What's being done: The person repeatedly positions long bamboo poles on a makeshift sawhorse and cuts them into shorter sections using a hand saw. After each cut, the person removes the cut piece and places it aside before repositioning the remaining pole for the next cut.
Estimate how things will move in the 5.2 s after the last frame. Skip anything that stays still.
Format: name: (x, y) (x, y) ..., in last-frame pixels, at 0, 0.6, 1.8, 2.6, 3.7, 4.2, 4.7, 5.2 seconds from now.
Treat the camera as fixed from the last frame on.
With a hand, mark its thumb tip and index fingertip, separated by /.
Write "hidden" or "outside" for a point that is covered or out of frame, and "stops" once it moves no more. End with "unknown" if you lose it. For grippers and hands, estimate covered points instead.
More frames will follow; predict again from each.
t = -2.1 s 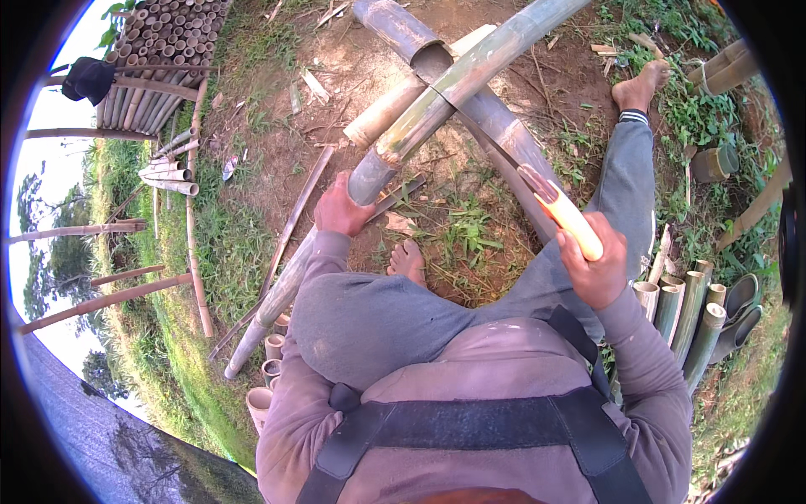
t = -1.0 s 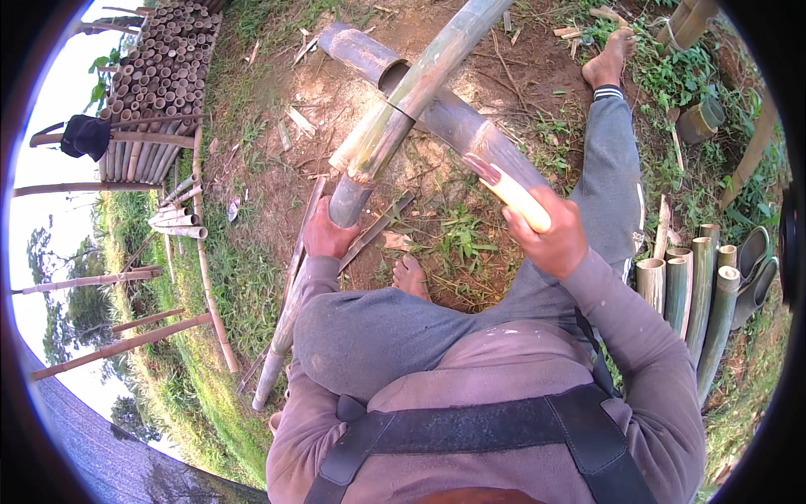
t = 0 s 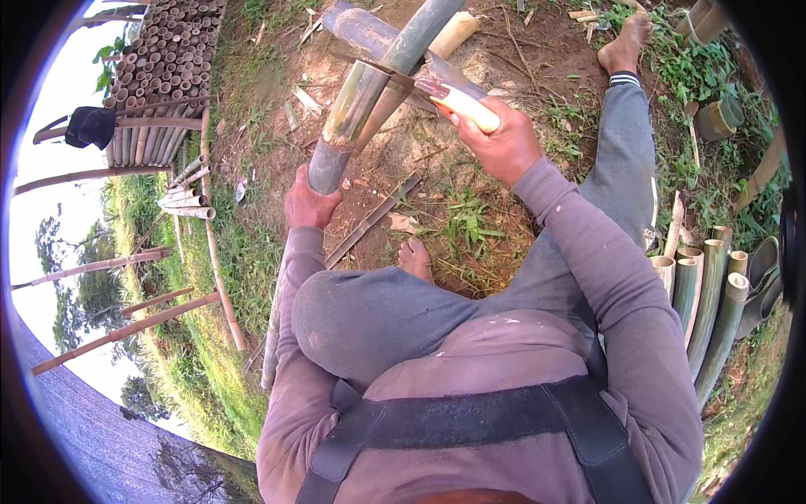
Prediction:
hand saw with orange handle: (413, 83) (428, 103) (439, 181) stops
short grey-green bamboo section: (315, 195) (297, 200) (282, 250) (282, 273) (398, 461) (378, 486) stops
long green bamboo pole: (435, 13) (403, 136) (403, 136) (403, 136) (403, 136) (403, 136) outside outside
left hand: (335, 194)/(308, 169) (320, 194)/(290, 168) (302, 242)/(258, 215) (258, 335)/(263, 315) (366, 482)/(388, 493) (291, 479)/(301, 488) (370, 110)/(361, 107) outside/(404, 2)
right hand: (460, 128)/(472, 121) (486, 145)/(482, 147) (284, 44)/outside outside (341, 435)/(294, 424) (502, 199)/(499, 188) (486, 180)/(489, 171) (485, 174)/(489, 169)

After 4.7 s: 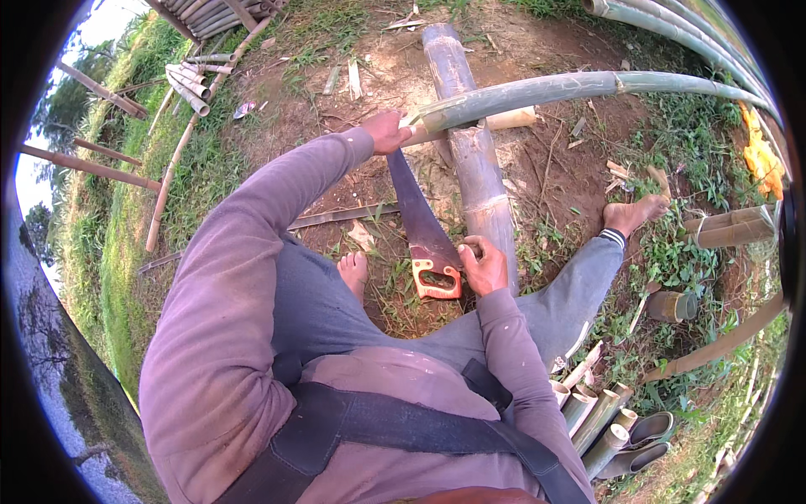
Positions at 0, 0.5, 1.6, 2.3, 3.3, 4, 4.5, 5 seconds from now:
long green bamboo pole: (617, 83) (626, 81) (629, 74) (363, 85) (350, 169) (334, 181) (354, 175) (357, 171)
thin split bamboo measuring strip: (302, 222) (302, 222) (302, 222) (302, 222) (302, 222) (302, 222) (279, 222) (269, 219)
left hand: (412, 129)/(405, 120) (523, 61)/(513, 75) (414, 133)/(414, 91) (162, 229)/(161, 243) (240, 215)/(253, 222) (256, 236)/(253, 240) (324, 220)/(316, 211) (269, 190)/(289, 185)
right hand: (461, 248)/(467, 242) (463, 243)/(468, 240) (464, 245)/(467, 242) (506, 42)/(491, 63) (482, 133)/(486, 102) (402, 169)/(394, 146) (399, 256)/(390, 240) (412, 155)/(397, 122)

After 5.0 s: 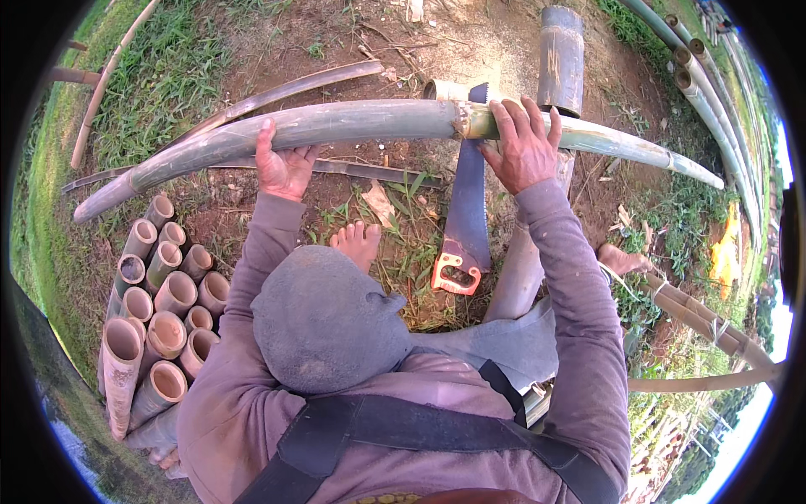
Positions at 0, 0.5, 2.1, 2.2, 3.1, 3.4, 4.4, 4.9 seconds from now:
hand saw with orange handle: (467, 208) (467, 208) (467, 208) (467, 208) (467, 208) (467, 208) (467, 208) (443, 238)
long green bamboo pole: (397, 120) (393, 92) (276, 103) (285, 99) (506, 124) stops
thin split bamboo measuring strip: (258, 163) (258, 163) (202, 244) (204, 230) (213, 179) (222, 175) (382, 111) (405, 92)
left hand: (265, 116)/(289, 109) (249, 86)/(269, 81) (176, 112)/(189, 121) (174, 115)/(187, 124) (196, 159)/(202, 154) (208, 154)/(213, 148) (344, 127)/(355, 101) (333, 113)/(348, 86)
right hand: (489, 142)/(497, 99) (479, 186)/(484, 186) (435, 239)/(437, 217) (432, 238)/(434, 216) (518, 185)/(521, 158) (537, 187)/(541, 161) (482, 230)/(488, 215) (406, 308)/(410, 296)

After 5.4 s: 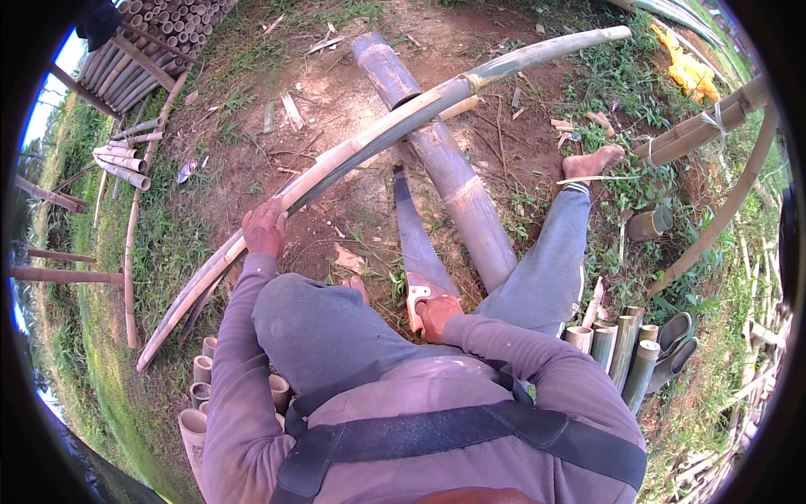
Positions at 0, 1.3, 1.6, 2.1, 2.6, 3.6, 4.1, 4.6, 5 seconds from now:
hand saw with orange handle: (419, 255) (488, 130) (499, 145) (477, 120) (477, 118) (471, 109) (488, 115) (498, 125) (509, 138)
thin split bamboo measuring strip: (298, 189) (299, 192) (301, 194) (315, 242) (343, 225) stops
left hand: (282, 216)/(276, 196) (282, 220)/(277, 200) (284, 221)/(279, 201) (303, 262)/(289, 238) (298, 220)/(283, 191) (350, 172)/(338, 143) (359, 168)/(350, 138) stops
right hand: (427, 324)/(426, 316) (520, 172)/(526, 164) (534, 191)/(538, 188) (506, 157)/(511, 157) (506, 157)/(513, 161) (500, 142)/(506, 150) (526, 151)/(529, 157) (538, 159)/(539, 166) (549, 174)/(549, 176)

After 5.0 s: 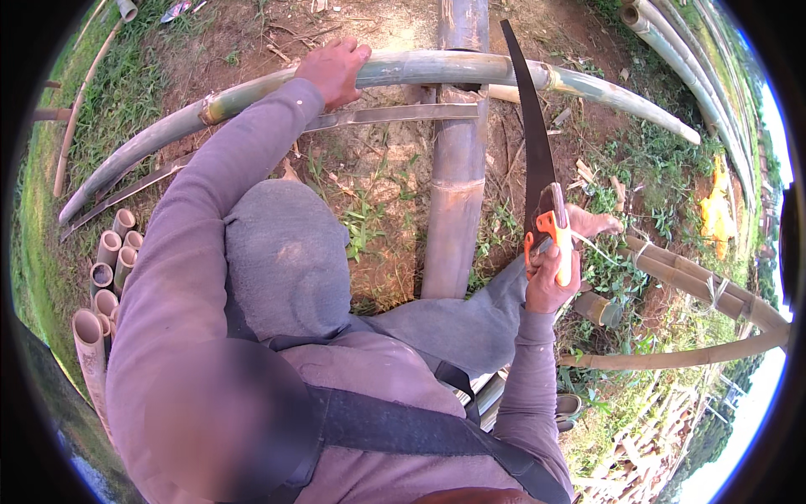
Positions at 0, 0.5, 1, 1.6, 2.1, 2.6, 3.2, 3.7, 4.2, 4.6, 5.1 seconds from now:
hand saw with orange handle: (539, 164) (523, 115) (527, 109) (533, 116) (538, 113) (528, 116) (521, 146) (524, 132) (530, 86) (527, 128) (518, 167)
long green bamboo pole: (384, 68) (382, 78) (304, 85) (373, 62) (393, 56) (403, 52) stops
left hand: (356, 88)/(363, 53) (344, 101)/(355, 63) (259, 110)/(264, 86) (263, 77)/(274, 46) (364, 75)/(378, 35) (398, 74)/(403, 36) (395, 69)/(404, 41) (395, 58)/(406, 34) (399, 66)/(409, 44) (401, 68)/(413, 43) (395, 66)/(406, 39)
right hand: (557, 235)/(553, 233) (523, 184)/(524, 192) (547, 170)/(544, 166) (534, 186)/(530, 194) (539, 171)/(533, 177) (529, 174)/(528, 173) (524, 228)/(544, 208) (528, 196)/(545, 181) (543, 134)/(552, 126) (532, 195)/(546, 180) (517, 243)/(537, 228)

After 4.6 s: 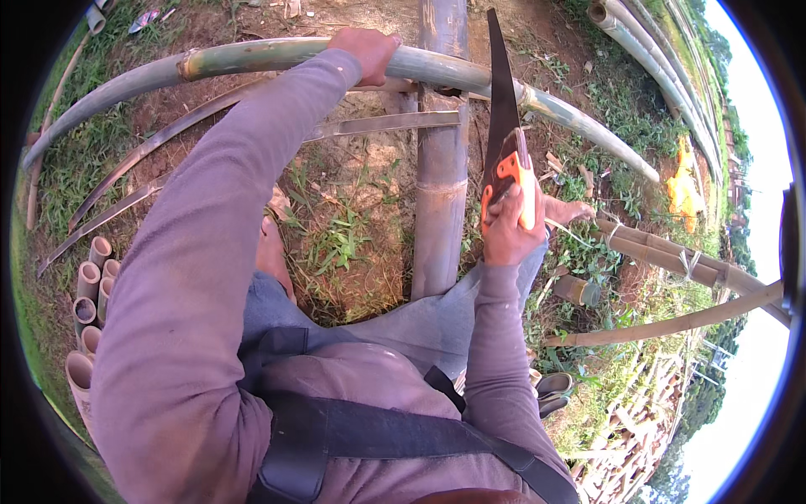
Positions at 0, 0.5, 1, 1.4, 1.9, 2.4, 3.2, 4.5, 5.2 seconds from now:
hand saw with orange handle: (504, 126) (497, 163) (495, 171) (502, 137) (503, 101) (508, 169) (509, 82) (487, 171) (492, 172)
long green bamboo pole: (380, 58) (374, 56) (372, 58) (375, 55) (370, 60) (361, 53) (368, 50) (359, 49) (358, 52)
right hand: (512, 188)/(524, 173) (503, 234)/(519, 218) (501, 250)/(499, 251) (508, 200)/(502, 206) (511, 152)/(516, 148) (499, 238)/(507, 233) (497, 128)/(502, 131) (474, 244)/(481, 244) (484, 246)/(492, 245)

